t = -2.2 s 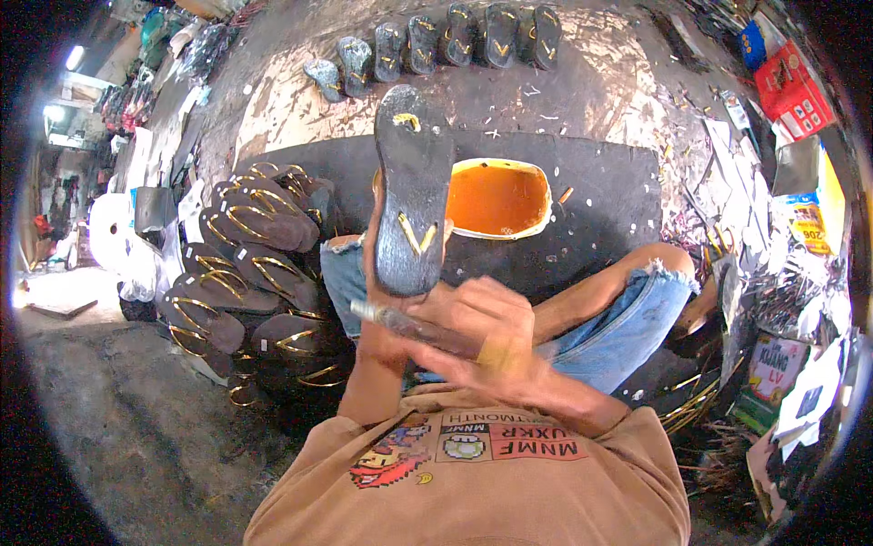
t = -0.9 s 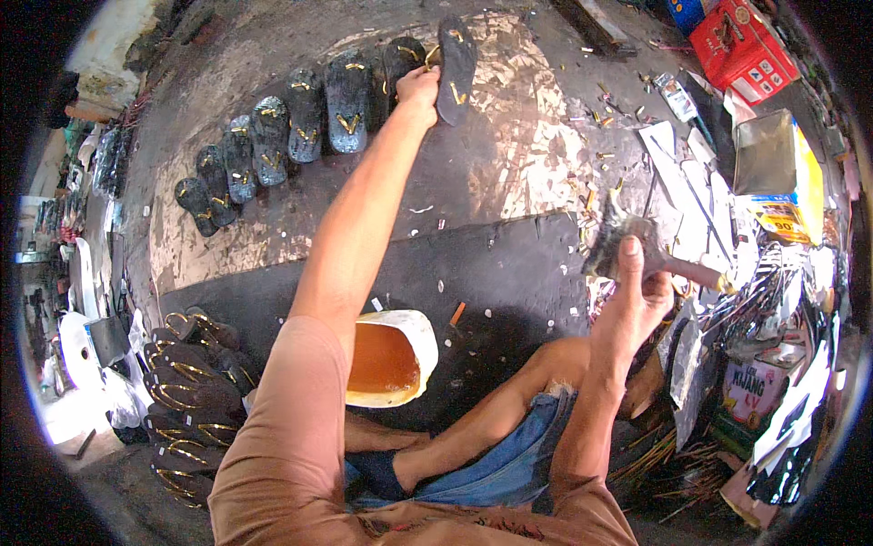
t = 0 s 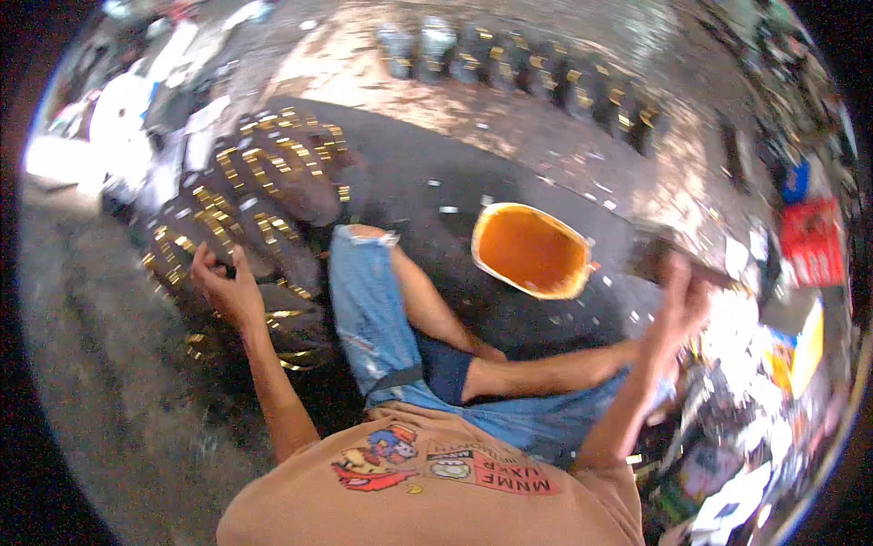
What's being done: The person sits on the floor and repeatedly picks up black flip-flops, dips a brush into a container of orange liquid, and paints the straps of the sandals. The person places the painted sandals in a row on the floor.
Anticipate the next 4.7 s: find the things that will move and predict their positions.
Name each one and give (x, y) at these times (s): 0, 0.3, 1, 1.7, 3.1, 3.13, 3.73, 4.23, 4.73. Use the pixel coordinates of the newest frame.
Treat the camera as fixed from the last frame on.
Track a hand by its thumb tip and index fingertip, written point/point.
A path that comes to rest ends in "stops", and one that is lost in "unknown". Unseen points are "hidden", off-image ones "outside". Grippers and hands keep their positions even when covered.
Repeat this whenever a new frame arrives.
wooden-handled paintbrush: (675, 262) (581, 257) (629, 284) (619, 286) (626, 257) (617, 257) (621, 258) (610, 296) (502, 326)
black flip-flop with gold straps: (280, 243) (278, 238) (299, 256) (345, 285) (351, 284) (351, 285) (353, 276) (407, 269) (460, 280)
left hand: (237, 245)/(206, 243) (321, 258)/(271, 250) (303, 287)/(295, 269) (317, 295)/(305, 282) (366, 333)/(350, 316) (366, 334)/(351, 317) (368, 326)/(358, 295) (368, 289)/(398, 271) (401, 303)/(445, 300)
right hand: (674, 263)/(679, 256) (575, 260)/(585, 261) (620, 283)/(623, 280) (630, 277)/(626, 273) (653, 241)/(635, 235) (647, 236)/(629, 228) (615, 253)/(623, 254) (629, 285)/(618, 274) (482, 311)/(502, 292)

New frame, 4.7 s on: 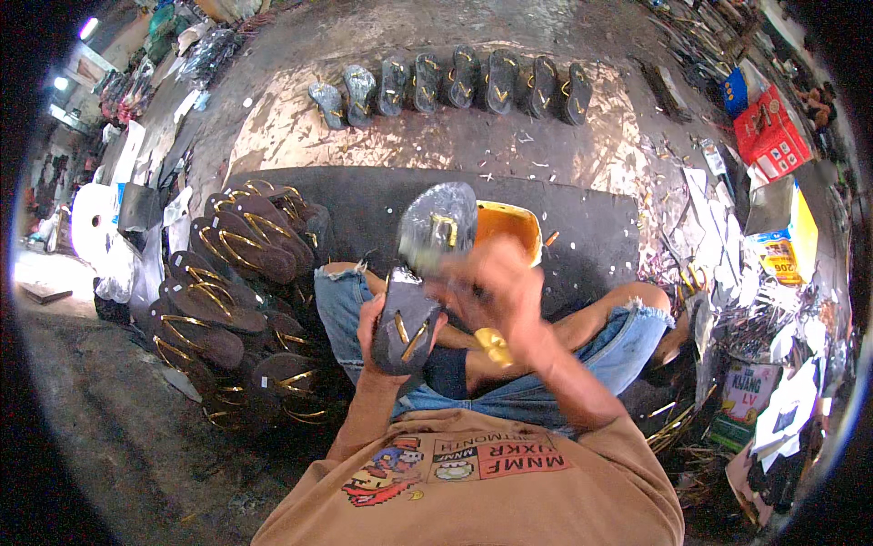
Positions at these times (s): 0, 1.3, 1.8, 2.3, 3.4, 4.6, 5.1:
wooden-handled paintbrush: (461, 298) (521, 291) (452, 378) (583, 250) (649, 215) (571, 246) (451, 307)
black flip-flop with gold straps: (423, 277) (437, 238) (457, 238) (330, 153) (302, 121) stops
black flip-flop with gold straps: (252, 246) (252, 246) (252, 246) (252, 246) (238, 248) (379, 282) (411, 276)
left hand: (378, 310)/(416, 299) (395, 247)/(426, 231) (421, 243)/(436, 213) (304, 161)/(320, 151) (276, 256)/(237, 273) (361, 316)/(383, 292) (376, 309)/(416, 299)
right hand: (441, 291)/(449, 267) (463, 303)/(474, 286) (454, 349)/(450, 332) (541, 257)/(543, 254) (634, 212)/(641, 210) (584, 233)/(573, 226) (437, 311)/(441, 290)

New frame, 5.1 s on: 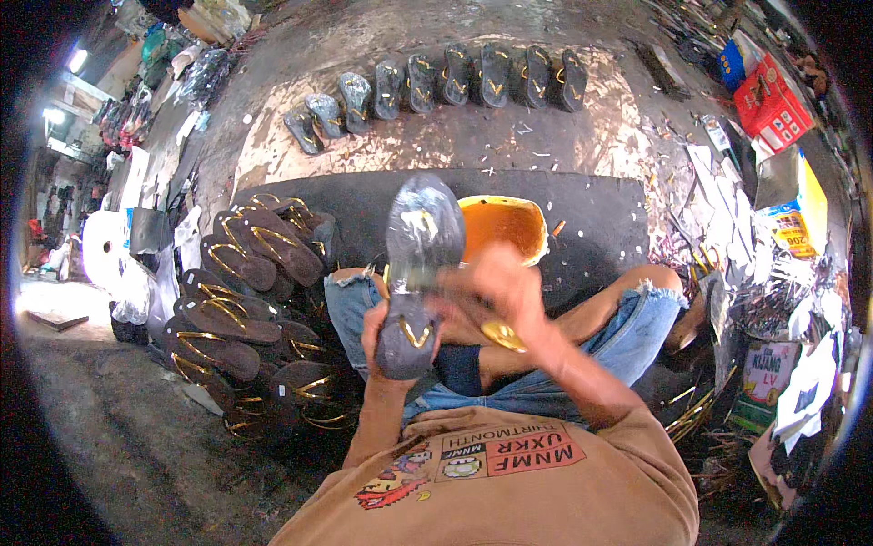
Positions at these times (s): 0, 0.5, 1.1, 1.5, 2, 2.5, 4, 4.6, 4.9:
wooden-handled paintbrush: (457, 303) (575, 172) (517, 316) (470, 354) (532, 247) (706, 197) (629, 194) (533, 220) (577, 234)
black flip-flop with gold straps: (417, 276) (447, 294) (434, 233) (428, 229) (448, 229) (434, 175) (604, 88) stops
black flip-flop with gold straps: (282, 246) (282, 246) (282, 246) (282, 246) (282, 246) (282, 246) (282, 249) (336, 284) (352, 282)
left hand: (384, 311)/(424, 298) (389, 320)/(429, 294) (397, 244)/(424, 229) (395, 266)/(423, 239) (417, 252)/(426, 217) (389, 188)/(405, 170) (303, 262)/(275, 275) (331, 321)/(317, 312) (369, 331)/(358, 307)
right hand: (443, 309)/(445, 287) (530, 186)/(543, 174) (446, 337)/(454, 322) (455, 347)/(457, 330) (486, 268)/(500, 255) (682, 179)/(688, 180) (622, 193)/(627, 193) (536, 220)/(545, 215) (576, 231)/(581, 230)

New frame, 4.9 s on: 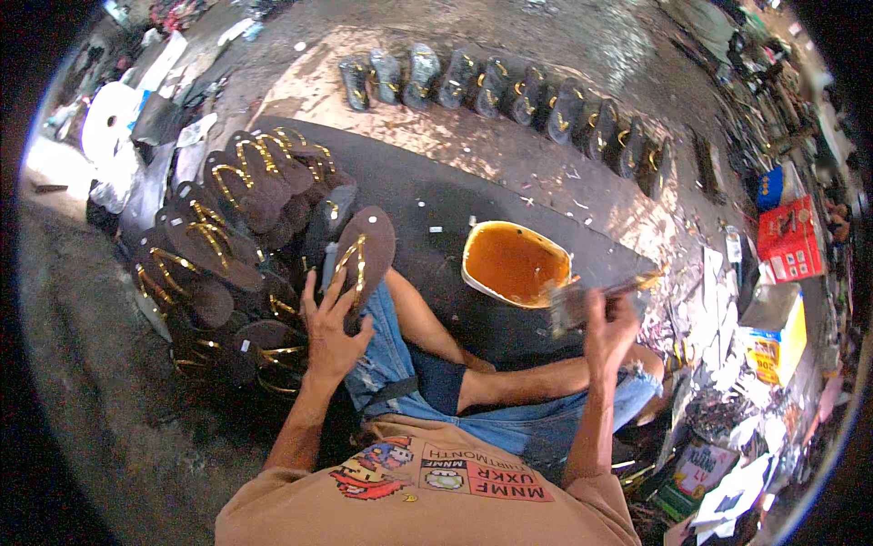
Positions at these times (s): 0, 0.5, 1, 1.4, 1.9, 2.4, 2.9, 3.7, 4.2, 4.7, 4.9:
wooden-handled paintbrush: (595, 298) (543, 244) (658, 242) (494, 371) (586, 318) (610, 264) (571, 314) (690, 288) (668, 264) (655, 255) (570, 258)
black flip-flop with gold straps: (362, 262) (458, 275) (483, 294) (496, 264) (490, 246) (512, 254) (516, 247) (295, 73) (318, 99) (324, 94) (324, 94)
left hand: (359, 317)/(358, 289) (397, 288)/(437, 275) (397, 298)/(460, 303) (440, 267)/(466, 253) (454, 232)/(480, 222) (461, 242)/(502, 242) (469, 236)/(510, 231) (280, 78)/(291, 76) (303, 96)/(300, 100) (314, 284)/(296, 256) (308, 266)/(291, 244)
right hand: (597, 295)/(599, 294) (517, 269)/(536, 258) (618, 230)/(628, 234) (474, 355)/(488, 341) (511, 322)/(534, 306) (570, 273)/(584, 274) (534, 301)/(555, 291) (679, 271)/(679, 274) (648, 249)/(653, 265) (655, 249)/(655, 252) (563, 262)/(570, 259)

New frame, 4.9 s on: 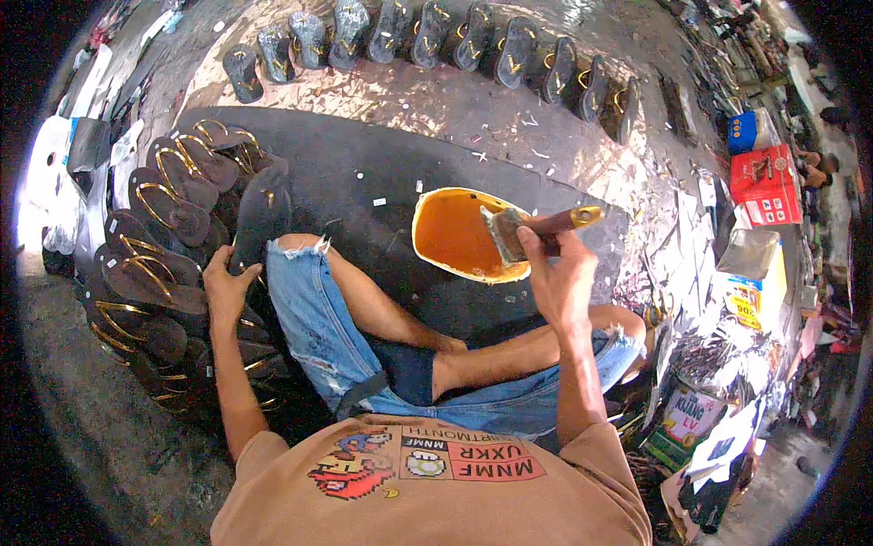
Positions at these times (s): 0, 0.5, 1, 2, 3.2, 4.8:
wooden-handled paintbrush: (535, 228) (572, 255) (595, 247) (574, 234) (464, 385) (517, 240)
black flip-flop with gold straps: (261, 218) (283, 295) (319, 291) (408, 310) (441, 231) (303, 116)
left hand: (253, 267)/(231, 248) (298, 335)/(270, 313) (300, 350)/(295, 308) (329, 338)/(390, 304) (367, 240)/(413, 225) (147, 181)/(152, 188)
right hand: (527, 233)/(535, 228) (571, 250)/(575, 244) (622, 243)/(608, 235) (522, 245)/(550, 228) (470, 337)/(480, 331) (517, 245)/(524, 237)

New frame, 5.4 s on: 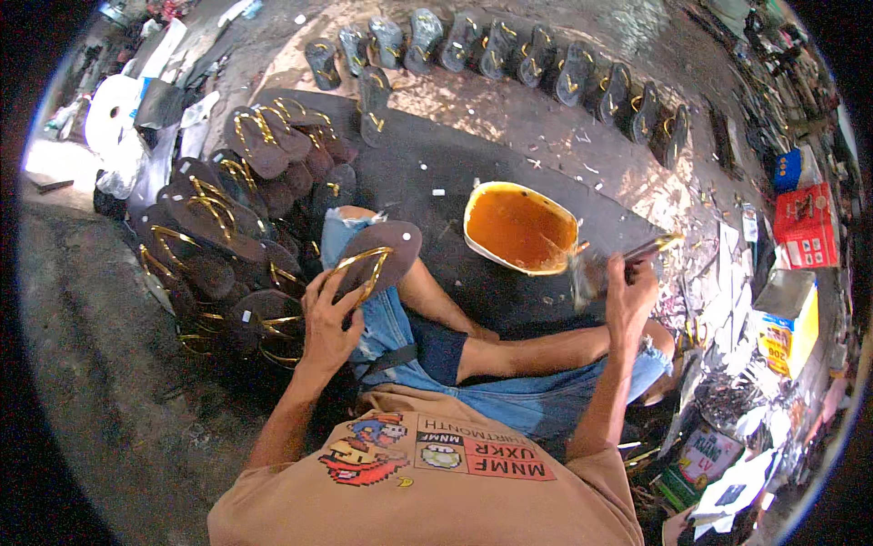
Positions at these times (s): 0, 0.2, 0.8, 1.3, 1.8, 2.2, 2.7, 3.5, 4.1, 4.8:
wooden-handled paintbrush: (617, 263) (620, 276) (487, 301) (607, 220) (442, 387) (571, 317) (582, 261) (680, 284) (680, 295) (587, 232)
black flip-flop with gold straps: (368, 265) (389, 249) (452, 262) (463, 285) (485, 218) (487, 203) (494, 195) (352, 51) (428, 99) (428, 99)
black flip-flop with gold straps: (256, 142) (256, 142) (256, 142) (256, 142) (256, 142) (256, 142) (256, 142) (256, 142) (256, 142) (241, 133)
left hand: (355, 314)/(363, 286) (361, 274)/(386, 258) (392, 267)/(441, 268) (401, 301)/(444, 278) (459, 245)/(466, 209) (438, 201)/(461, 181) (451, 213)/(465, 183) (332, 47)/(339, 31) (395, 106)/(378, 94) (267, 169)/(254, 152)
right hand: (610, 262)/(613, 262) (635, 264)/(626, 253) (472, 293)/(494, 271) (551, 233)/(569, 217) (441, 356)/(447, 337) (463, 345)/(473, 308) (537, 258)/(556, 258) (657, 264)/(659, 263) (678, 283)/(670, 285) (585, 234)/(589, 229)

